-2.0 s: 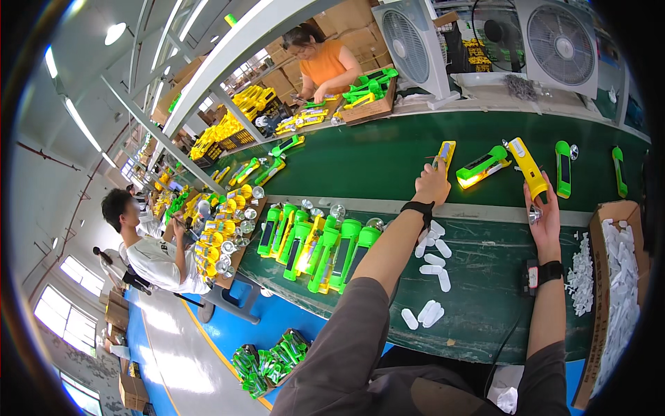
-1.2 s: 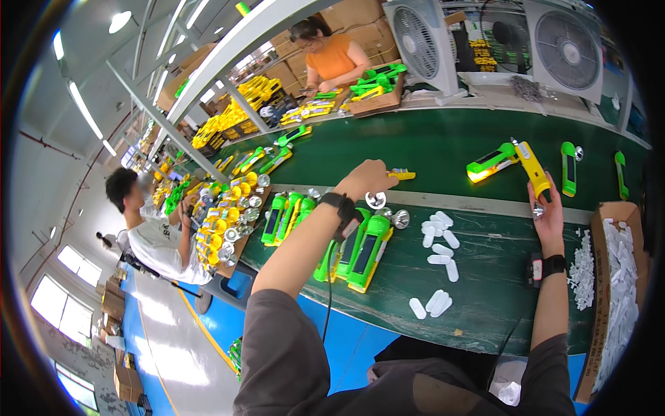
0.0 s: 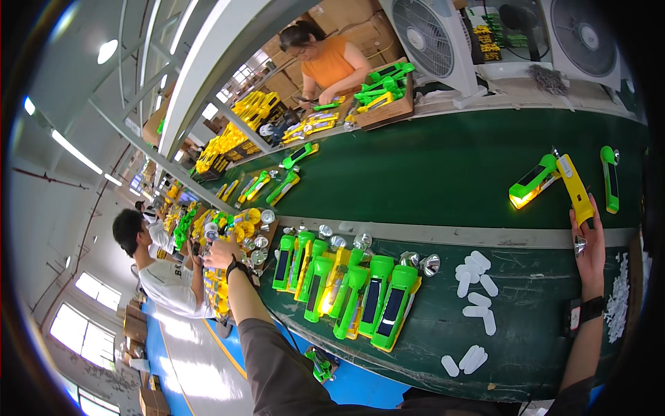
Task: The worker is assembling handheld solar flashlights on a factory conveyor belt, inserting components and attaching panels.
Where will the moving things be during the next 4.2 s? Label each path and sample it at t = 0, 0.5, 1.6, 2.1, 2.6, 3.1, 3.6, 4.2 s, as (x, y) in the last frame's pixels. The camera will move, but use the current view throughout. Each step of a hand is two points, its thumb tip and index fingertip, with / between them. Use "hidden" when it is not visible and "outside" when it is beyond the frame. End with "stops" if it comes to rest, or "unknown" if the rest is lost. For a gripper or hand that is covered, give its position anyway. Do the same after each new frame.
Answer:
yellow flashlight housing half with reflector: (575, 189) (577, 187) (239, 210) (196, 233) (220, 223) (322, 261) (341, 310) (341, 333)
small white plastic clip: hidden hidden (577, 181) (577, 181) (577, 181) (577, 181) (577, 181) (586, 166)
left hand: (233, 233)/(218, 247) (297, 195)/(273, 180) (244, 216)/(241, 214) (215, 238)/(207, 228) (223, 232)/(221, 230) (272, 276)/(273, 261) (286, 314)/(287, 299) (305, 345)/(305, 330)
right hand: (596, 213)/(589, 195) (589, 214)/(590, 192) (558, 223)/(560, 208) (554, 224)/(554, 215) (557, 227)/(556, 221) (571, 223)/(566, 216) (579, 202)/(585, 186) (581, 171)/(582, 167)

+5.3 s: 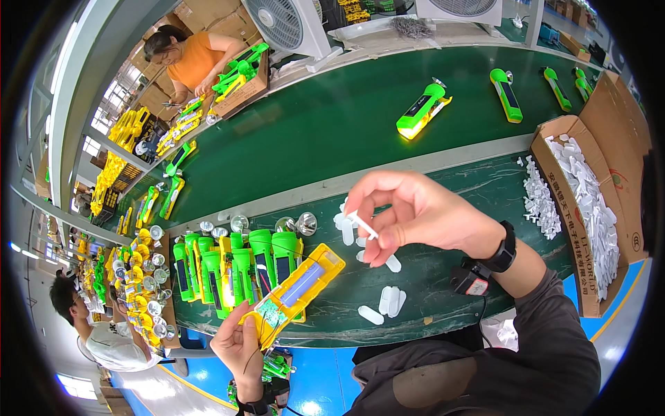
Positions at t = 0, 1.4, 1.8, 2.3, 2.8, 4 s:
yellow flashlight housing half with reflector: (293, 294) (311, 299) (304, 301) (303, 305) (295, 302) (122, 280)
small white plastic clip: (363, 225) (355, 261) (346, 262) (345, 266) (335, 260) hidden
left hand: (248, 318)/(243, 302) (255, 324)/(251, 309) (253, 323)/(249, 307) (252, 327)/(247, 310) (247, 325)/(240, 309) (128, 270)/(125, 273)
right hand: (376, 240)/(352, 212) (355, 260)/(337, 241) (355, 266)/(331, 253) (356, 272)/(331, 258) (349, 244)/(335, 241) (405, 156)/(399, 151)

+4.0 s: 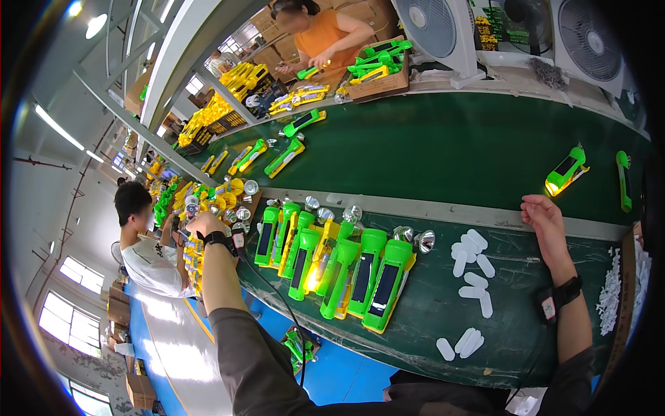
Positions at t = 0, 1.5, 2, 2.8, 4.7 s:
green and yellow solar flashlight: (565, 172) (565, 172) (565, 172) (563, 173) (485, 218)
left hand: (205, 209)/(199, 212) (221, 203)/(214, 204) (458, 134)/(450, 116) (567, 190)/(553, 169) (492, 216)/(488, 201)
right hand: (530, 207)/(525, 199) (533, 208)/(530, 200) (526, 204)/(522, 195) (573, 202)/(584, 198) (499, 260)/(504, 223)

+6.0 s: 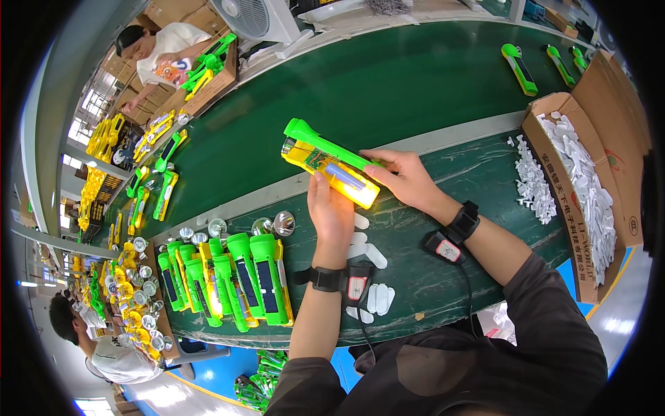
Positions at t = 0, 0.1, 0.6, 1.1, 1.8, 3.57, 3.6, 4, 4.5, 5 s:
green and yellow solar flashlight: (331, 164) (328, 165) (328, 168) (329, 167) (325, 164) (330, 173) (334, 169) (324, 176) stops
white oval plastic cover: (375, 256) (375, 256) (375, 256) (375, 256) (375, 256) (375, 256) (375, 256) (375, 256) (375, 256) (384, 229)
left hand: (316, 173)/(325, 156) (315, 176)/(323, 158) (317, 177)/(323, 160) (323, 176)/(325, 159) (314, 173)/(318, 155) (315, 181)/(323, 166) (318, 179)/(326, 164) (331, 179)/(332, 165) (340, 169)/(330, 163) (342, 170)/(330, 163)
right hand: (368, 169)/(362, 154) (367, 172)/(359, 160) (371, 172)/(362, 161) (371, 172)/(362, 162) (366, 167)/(357, 160) (367, 180)/(358, 178) (371, 178)/(362, 176) (362, 198)/(364, 192) (368, 228)/(371, 213) (395, 262)/(386, 257)

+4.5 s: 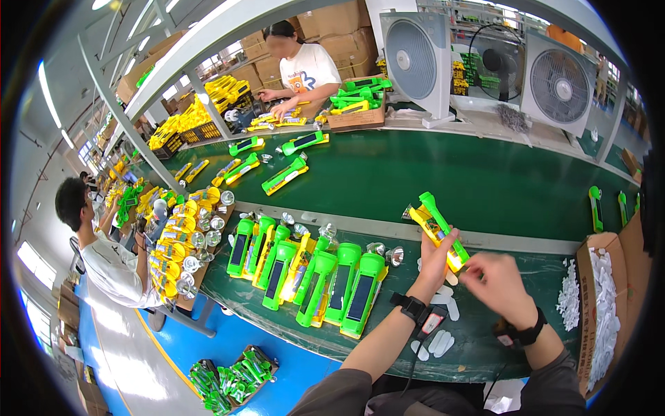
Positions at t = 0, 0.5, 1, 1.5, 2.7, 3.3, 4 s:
white oval plastic cover: (453, 309) (471, 288) (490, 264) (487, 259) (439, 227) stops
right hand: (466, 279)/(471, 270) (461, 318)/(459, 310) (495, 266)/(490, 254) (494, 258)/(496, 257) (445, 228)/(449, 226) (443, 234)/(448, 232) (452, 239)/(451, 227)

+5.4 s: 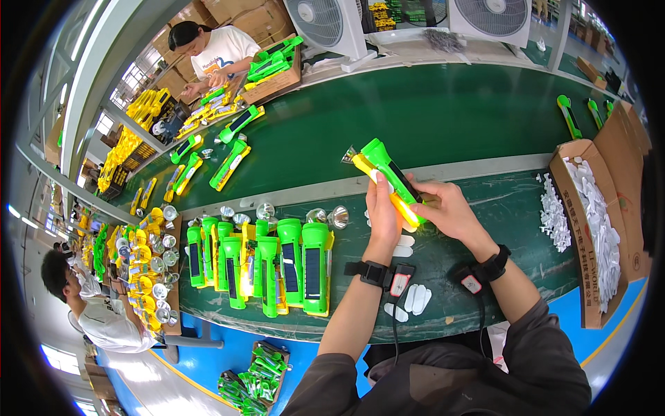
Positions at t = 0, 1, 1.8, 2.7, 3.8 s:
green and yellow solar flashlight: (391, 185) (400, 182) (412, 186) (416, 189) (417, 193)
white oval plastic cover: (378, 180) (389, 168) hidden hidden (401, 187)
tiny white switch button: hidden (539, 177) (523, 182) (424, 178) hidden
left hand: (376, 173)/(392, 168) (395, 173)/(401, 171) (422, 180)/(417, 169) (432, 202)/(414, 159) (412, 191)/(405, 168)
right hand: (415, 207)/(410, 185) (540, 190)/(542, 176) (525, 188)/(526, 180) (426, 179)/(426, 179) (417, 175)/(414, 157)

